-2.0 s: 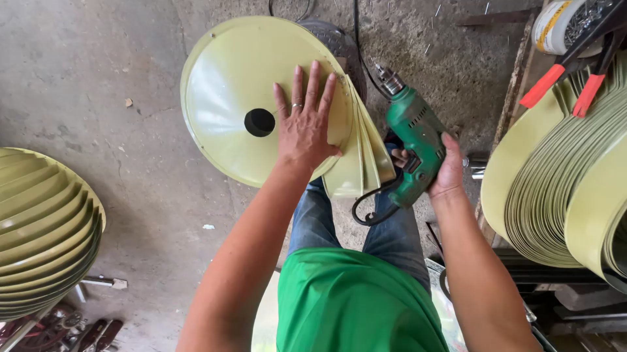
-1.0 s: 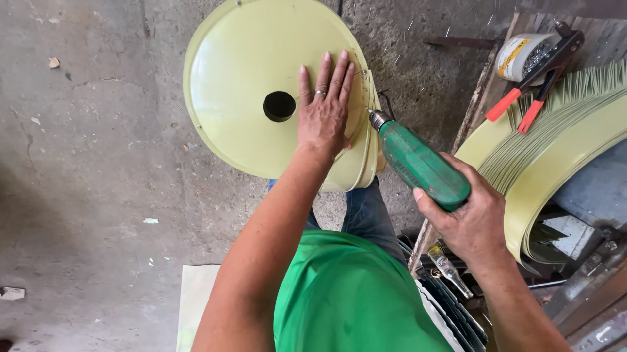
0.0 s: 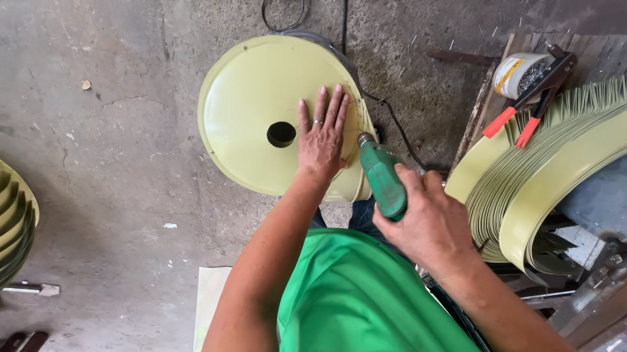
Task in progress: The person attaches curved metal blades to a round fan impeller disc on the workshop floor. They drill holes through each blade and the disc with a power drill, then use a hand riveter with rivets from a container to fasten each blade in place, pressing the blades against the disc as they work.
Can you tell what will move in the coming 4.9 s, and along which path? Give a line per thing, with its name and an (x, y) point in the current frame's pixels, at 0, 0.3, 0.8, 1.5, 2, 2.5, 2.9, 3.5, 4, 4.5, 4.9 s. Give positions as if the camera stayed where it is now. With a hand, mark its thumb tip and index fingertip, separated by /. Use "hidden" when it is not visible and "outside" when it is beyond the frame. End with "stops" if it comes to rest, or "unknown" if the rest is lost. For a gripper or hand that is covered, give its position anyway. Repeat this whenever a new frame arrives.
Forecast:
pale yellow impeller disc with attached blades: (280, 117) (281, 116) (281, 115) (280, 115) (280, 115) (282, 114) (295, 126) (318, 125) (301, 135) (294, 130) (276, 128)
green power drill: (382, 176) (379, 176) (379, 176) (382, 177) (379, 172) (417, 211) (526, 217) (499, 190) (513, 185) stops
hand riveter with orange grips: (537, 95) (537, 95) (537, 95) (537, 95) (537, 95) (537, 95) (537, 95) (537, 95) (537, 95) (523, 123) (393, 161)
left hand: (344, 169)/(345, 94) (344, 168)/(344, 93) (345, 166)/(345, 93) (343, 167)/(344, 93) (344, 167)/(344, 92) (344, 167)/(346, 90) (351, 173)/(348, 94) (348, 171)/(338, 86) (337, 181)/(328, 100) (345, 178)/(340, 98) (335, 180)/(335, 99)
right hand: (379, 207)/(401, 166) (370, 221)/(392, 165) (372, 222)/(394, 166) (379, 209)/(398, 166) (374, 205)/(393, 161) (420, 241)/(444, 196) (564, 235)/(545, 217) (520, 206)/(499, 192) (518, 115)/(541, 119) (521, 119)/(532, 113) (382, 169)/(419, 138)

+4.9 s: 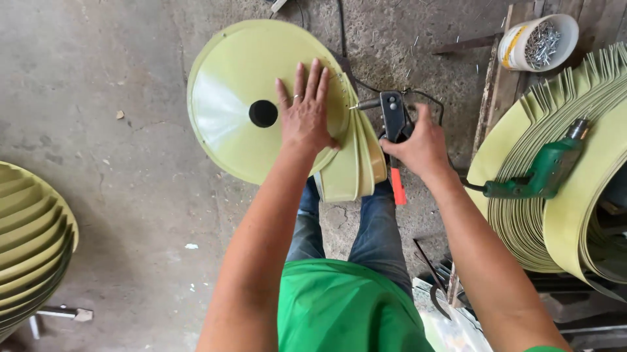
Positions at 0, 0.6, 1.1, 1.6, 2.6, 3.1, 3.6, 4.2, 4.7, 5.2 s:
pale yellow impeller disc with attached blades: (269, 102) (260, 103) (255, 107) (257, 109) (255, 103) (260, 111) (258, 110) (262, 108) (264, 111) (243, 130)
hand riveter with orange grips: (394, 135) (370, 133) (354, 124) (367, 151) (369, 147) (367, 153) (365, 143) (451, 179) (482, 185) (491, 173)
left hand: (333, 154)/(322, 69) (324, 152)/(317, 70) (354, 113)/(325, 78) (357, 115)/(335, 83) (356, 118)/(337, 81) (356, 117)/(326, 73) (358, 116)/(321, 72) (342, 124)/(334, 79) (380, 134)/(362, 97) (454, 171)/(429, 190)
right hand: (383, 143)/(418, 108) (376, 135)/(379, 118) (365, 141)/(371, 129) (357, 166)/(373, 159) (368, 166)/(387, 153) (363, 165)/(383, 160) (355, 151)/(371, 152) (444, 185)/(442, 191) (474, 187)/(476, 201) (501, 178)/(495, 194)

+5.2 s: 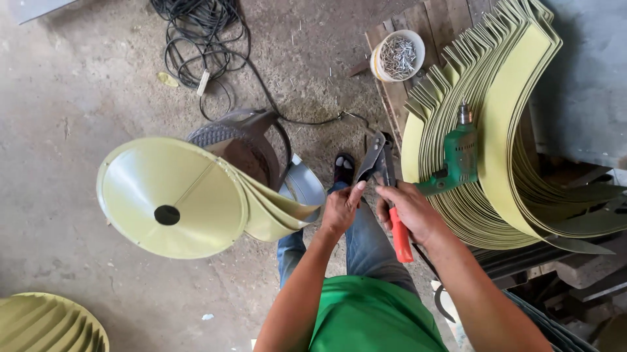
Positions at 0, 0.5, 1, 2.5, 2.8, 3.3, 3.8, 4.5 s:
hand riveter with orange grips: (382, 181) (339, 178) (333, 149) (229, 351) (252, 300) (331, 295) (447, 238) (447, 232)
left hand: (361, 185)/(356, 205) (339, 191)/(325, 202) (321, 181)/(312, 187) outside outside (324, 342)/(311, 331) (409, 237)/(400, 219) (373, 226)/(362, 218)
right hand: (382, 187)/(384, 202) (391, 67)/(392, 56) (392, 82)/(394, 82) (248, 322)/(246, 284) (271, 276)/(279, 256) (311, 291)/(324, 265) (430, 232)/(454, 238) (484, 223)/(466, 229)

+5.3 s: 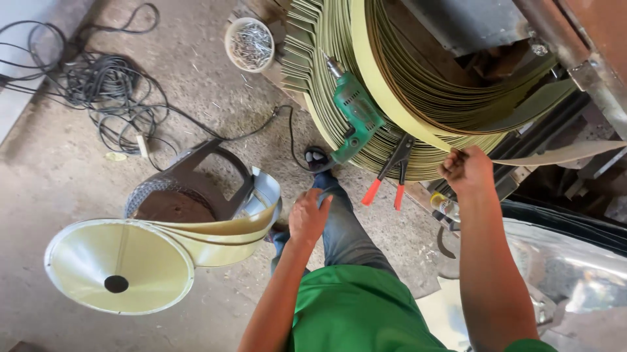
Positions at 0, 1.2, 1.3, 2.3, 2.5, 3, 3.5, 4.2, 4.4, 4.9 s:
pale yellow impeller disc with attached blades: (120, 267) (120, 267) (120, 267) (128, 256) (124, 257) (115, 260) (112, 263) (113, 259) stops
curved pale yellow metal blade: (470, 156) (292, 275) (264, 234) (256, 228) (240, 225) (210, 239) stops
left hand: (329, 199)/(319, 193) (311, 310)/(310, 303) (306, 291)/(304, 278) (186, 266)/(201, 252) (183, 267)/(197, 251) (173, 266)/(189, 248) (174, 264)/(185, 250) (175, 261)/(187, 248) stops
right hand: (464, 149)/(455, 150) (205, 223)/(205, 195) (187, 254)/(189, 217) (264, 236)/(273, 225) (248, 231)/(254, 219) (214, 236)/(196, 210) (207, 232)/(187, 205) (197, 234)/(181, 202) stops

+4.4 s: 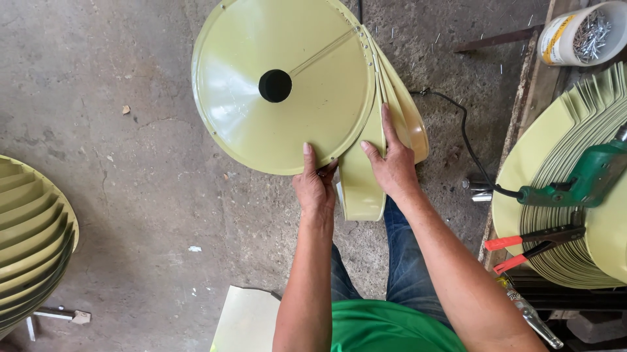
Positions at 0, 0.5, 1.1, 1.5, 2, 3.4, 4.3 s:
pale yellow impeller disc with attached blades: (283, 83) (289, 81) (283, 85) (284, 87) (292, 84) (331, 87) (330, 94)
left hand: (305, 147)/(312, 145) (307, 148)/(312, 144) (306, 147)/(308, 142) (306, 147)/(311, 143) (330, 158)/(329, 171) (365, 137)/(392, 74) (366, 138)/(391, 76)
right hand: (360, 144)/(387, 103) (362, 144)/(389, 103) (361, 144)/(390, 102) (363, 144)/(389, 102) (365, 144)/(391, 101) (396, 168)/(406, 154) (401, 169)/(403, 155)

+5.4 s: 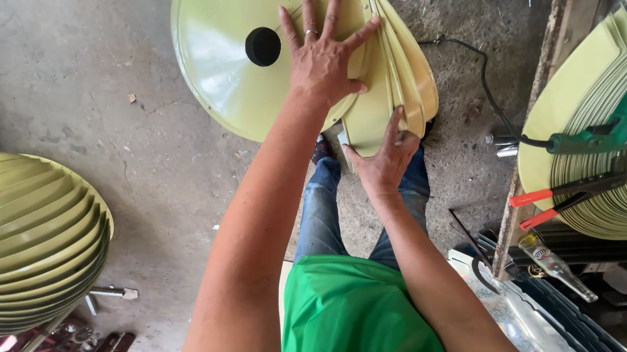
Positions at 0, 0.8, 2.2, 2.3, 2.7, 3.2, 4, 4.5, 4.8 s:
pale yellow impeller disc with attached blades: (268, 51) (268, 50) (275, 46) (278, 46) (272, 45) (273, 45) (276, 48) (271, 37) (278, 37)
green power drill: (605, 135) (605, 135) (605, 135) (605, 135) (605, 135) (605, 135) (605, 135) (605, 135) outside
curved pale yellow metal blade: (368, 112) (366, 117) (368, 120) (372, 119) (370, 118) (368, 121) (360, 129) (372, 113) (369, 118)
left hand: (360, 95)/(380, 18) (359, 95)/(378, 18) (366, 100)/outside (366, 99)/outside (341, 93)/outside (335, 86)/outside (336, 87)/outside (348, 93)/outside (346, 92)/outside
right hand: (346, 146)/(403, 108) (344, 150)/(401, 109) (387, 109)/(396, 74) (396, 84)/(390, 51) (394, 60)/(380, 36) (395, 81)/(379, 61) (376, 123)/(352, 102) (459, 174)/(462, 163) (578, 149)/(598, 152)

